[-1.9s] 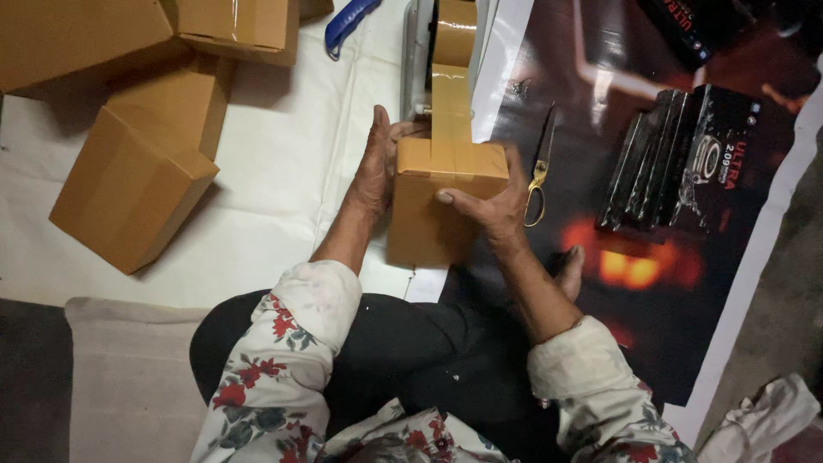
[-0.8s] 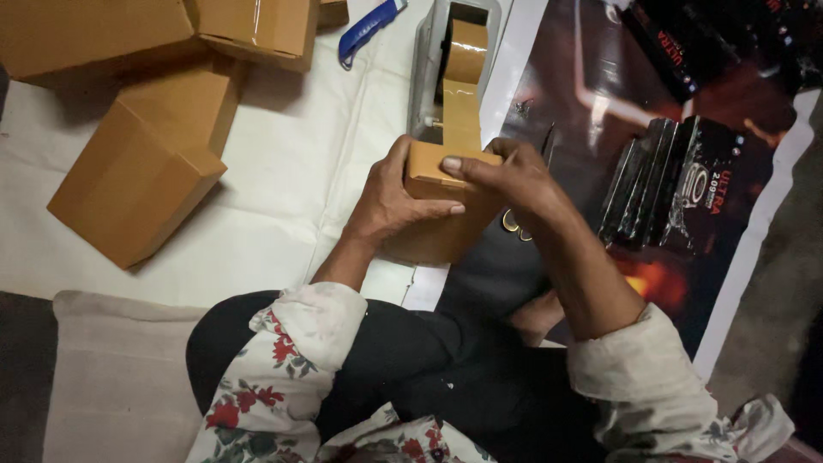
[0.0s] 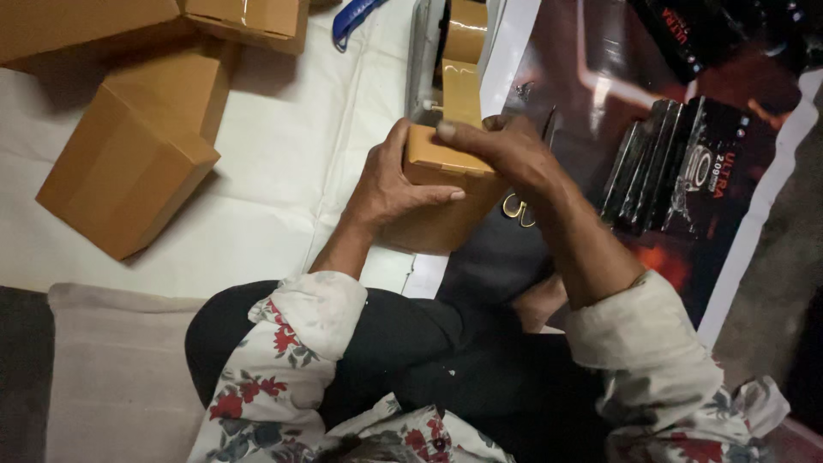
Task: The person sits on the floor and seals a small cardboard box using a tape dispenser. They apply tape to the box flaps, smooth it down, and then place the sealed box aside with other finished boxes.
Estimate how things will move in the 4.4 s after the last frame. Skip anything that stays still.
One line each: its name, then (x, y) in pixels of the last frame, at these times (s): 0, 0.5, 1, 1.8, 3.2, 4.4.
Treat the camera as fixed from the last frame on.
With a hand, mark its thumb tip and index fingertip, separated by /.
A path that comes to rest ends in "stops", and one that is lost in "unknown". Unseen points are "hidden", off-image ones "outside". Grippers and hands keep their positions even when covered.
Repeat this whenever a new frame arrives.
small brown cardboard box: (445, 186) (446, 187) (449, 186) (451, 199) (456, 207) (459, 158)
left hand: (462, 195)/(425, 133) (459, 196)/(423, 140) (462, 198)/(427, 130) (392, 134)/(439, 142) (363, 52)/(440, 77) (444, 196)/(436, 130)
right hand: (451, 127)/(471, 138) (473, 150)/(473, 161) (470, 161)/(474, 151) (453, 216)/(462, 170) (463, 217)/(469, 178) (459, 202)/(473, 152)

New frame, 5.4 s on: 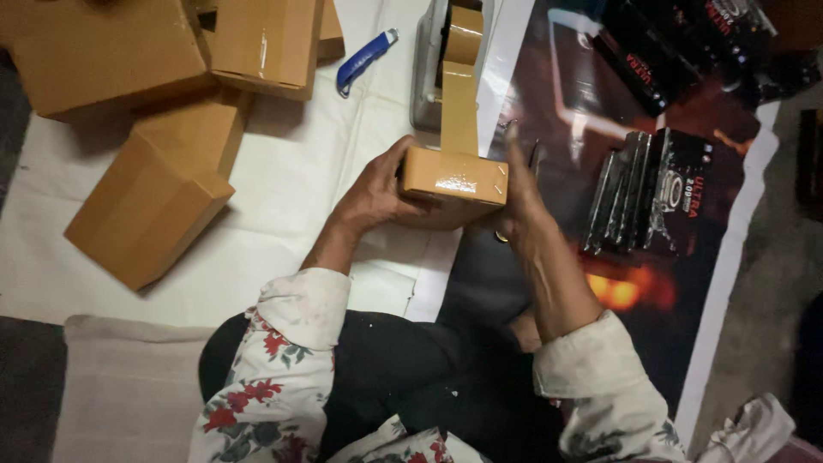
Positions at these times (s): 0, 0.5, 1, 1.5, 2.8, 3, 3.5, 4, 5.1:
small brown cardboard box: (451, 186) (461, 187) (454, 194) (450, 235) (442, 233) (441, 239) stops
left hand: (431, 216)/(425, 147) (443, 219)/(439, 162) (429, 115)/(451, 116) (416, 128)/(430, 122) (427, 199)/(410, 168) (430, 207)/(418, 173) (413, 165)/(419, 180) (416, 162)/(428, 174) (416, 163)/(430, 176)
right hand: (512, 133)/(464, 166) (476, 158)/(450, 169) (477, 169)/(453, 175) (476, 214)/(452, 199) (471, 197)/(457, 177) (474, 191)/(465, 182) (470, 188)/(463, 178) (473, 189)/(466, 177) (477, 191)/(469, 177)

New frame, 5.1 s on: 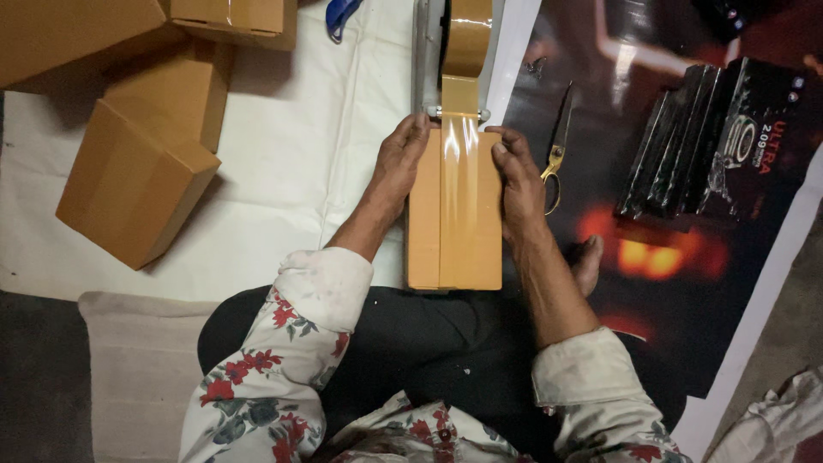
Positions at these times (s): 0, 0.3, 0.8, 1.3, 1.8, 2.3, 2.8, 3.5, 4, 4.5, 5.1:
small brown cardboard box: (454, 208) (455, 208) (454, 210) (453, 212) (453, 220) (454, 215) (458, 218) (456, 218) (460, 215) (455, 225) (448, 245)
left hand: (425, 115)/(444, 129) (425, 117)/(443, 128) (455, 136)/(441, 137) (454, 143)/(440, 139) (444, 137)/(444, 147) (454, 146)/(445, 147) (455, 141)/(444, 144) (453, 143)/(447, 149) (455, 137)/(449, 143) (422, 118)/(444, 147) (433, 120)/(457, 139)
right hand: (498, 148)/(489, 130) (498, 148)/(490, 131) (489, 155)/(490, 128) (440, 289)/(513, 183) (438, 167)/(520, 122) (463, 127)/(488, 142) (463, 231)/(483, 214) (486, 133)/(505, 146) (445, 272)/(504, 212) (454, 187)/(458, 170) (450, 212)/(456, 194)

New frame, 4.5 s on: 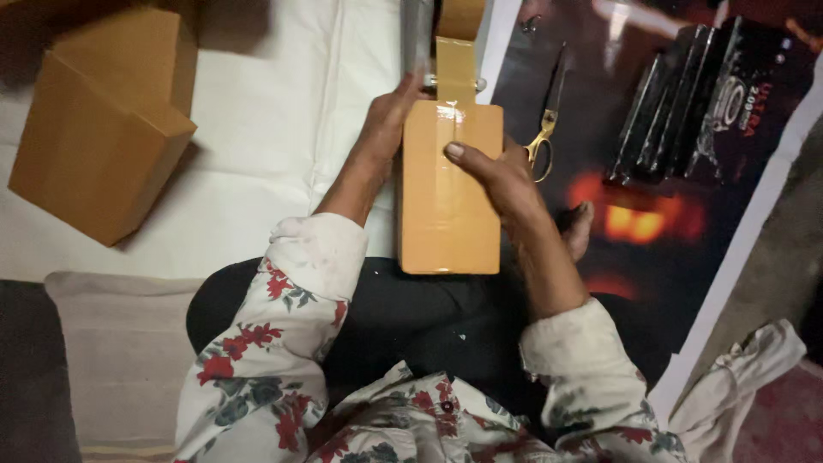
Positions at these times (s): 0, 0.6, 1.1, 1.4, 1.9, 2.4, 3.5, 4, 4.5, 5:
small brown cardboard box: (450, 186) (442, 207) (442, 209) (446, 219) (449, 230) (443, 229) (468, 284) (465, 372) (460, 361) (462, 347)
brown packing tape: (457, 41) (457, 41) (449, 46) (448, 40) (448, 44) (446, 48) (507, 45) hidden hidden hidden
left hand: (416, 70)/(437, 104) (429, 72)/(451, 96) (451, 93)/(450, 113) (452, 87)/(456, 109) (450, 83)/(460, 101) (457, 98)/(458, 107) (486, 226)/(494, 218) outside outside/(488, 443) (477, 442)/(494, 409)
right hand: (451, 145)/(452, 128) (445, 173)/(449, 156) (443, 177)/(454, 145) (448, 179)/(442, 172) (448, 186)/(439, 177) (444, 187)/(439, 177) (460, 293)/(486, 218) (475, 374)/(491, 371) (472, 364)/(485, 361) (471, 356)/(486, 349)

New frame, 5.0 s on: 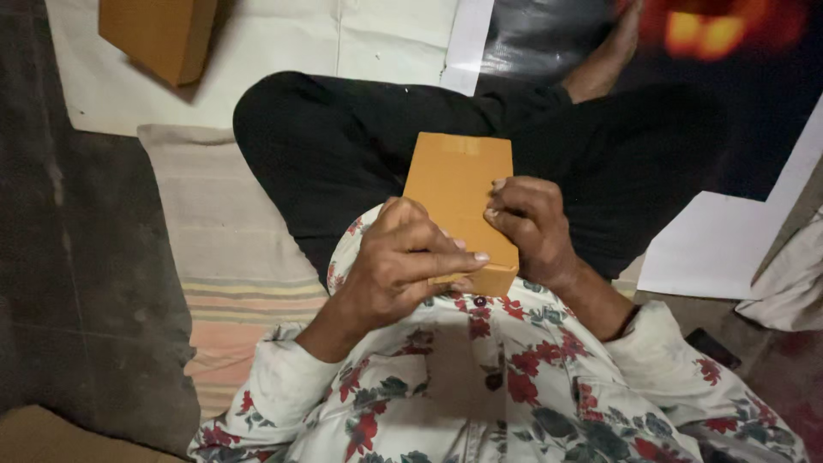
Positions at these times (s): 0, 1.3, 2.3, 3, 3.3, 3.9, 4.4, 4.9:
small brown cardboard box: (460, 210) (461, 206) (471, 206) (460, 224) (450, 226) (471, 212) (477, 212) (417, 118)
left hand: (466, 293)/(482, 260) (474, 303)/(460, 235) (463, 291)/(433, 179) (434, 245)/(429, 191) (435, 237)/(433, 184) (445, 236)/(455, 166) (443, 229)/(443, 159) (340, 148)/(358, 125)
right hand: (481, 228)/(491, 216) (483, 220)/(501, 203) (486, 218)/(510, 189) (466, 268)/(471, 196) (477, 263)/(456, 188) (473, 247)/(482, 169) (501, 261)/(524, 154) (564, 178)/(537, 154)

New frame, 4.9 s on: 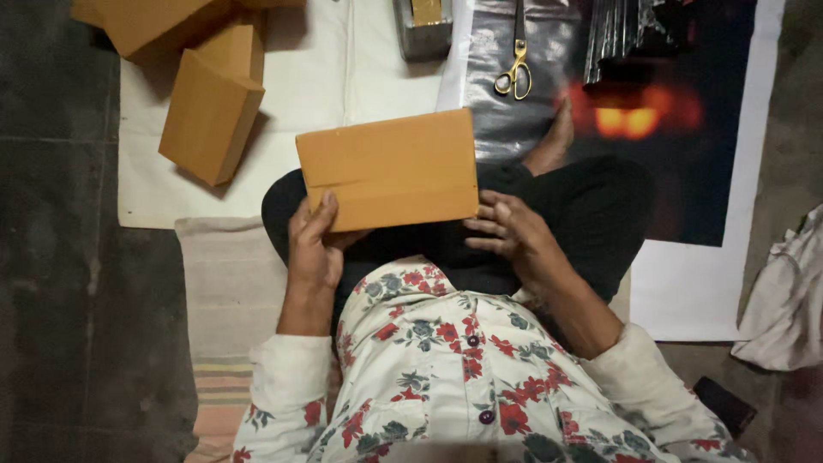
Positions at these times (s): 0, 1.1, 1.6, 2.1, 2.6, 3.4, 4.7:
small brown cardboard box: (388, 171) (459, 183) (447, 147) (427, 102) (432, 96) (436, 79) (435, 81)
brown packing tape: (427, 10) (427, 10) (427, 10) (427, 10) outside outside outside
left hand: (330, 194)/(344, 180) (422, 134)/(400, 114) (434, 89)/(438, 90) (414, 47)/(410, 54) (431, 40)/(414, 25) (429, 26)/(413, 17) (436, 30)/(426, 18)
right hand: (506, 207)/(486, 197) (460, 140)/(464, 133) (446, 99)/(448, 107) outside outside outside outside

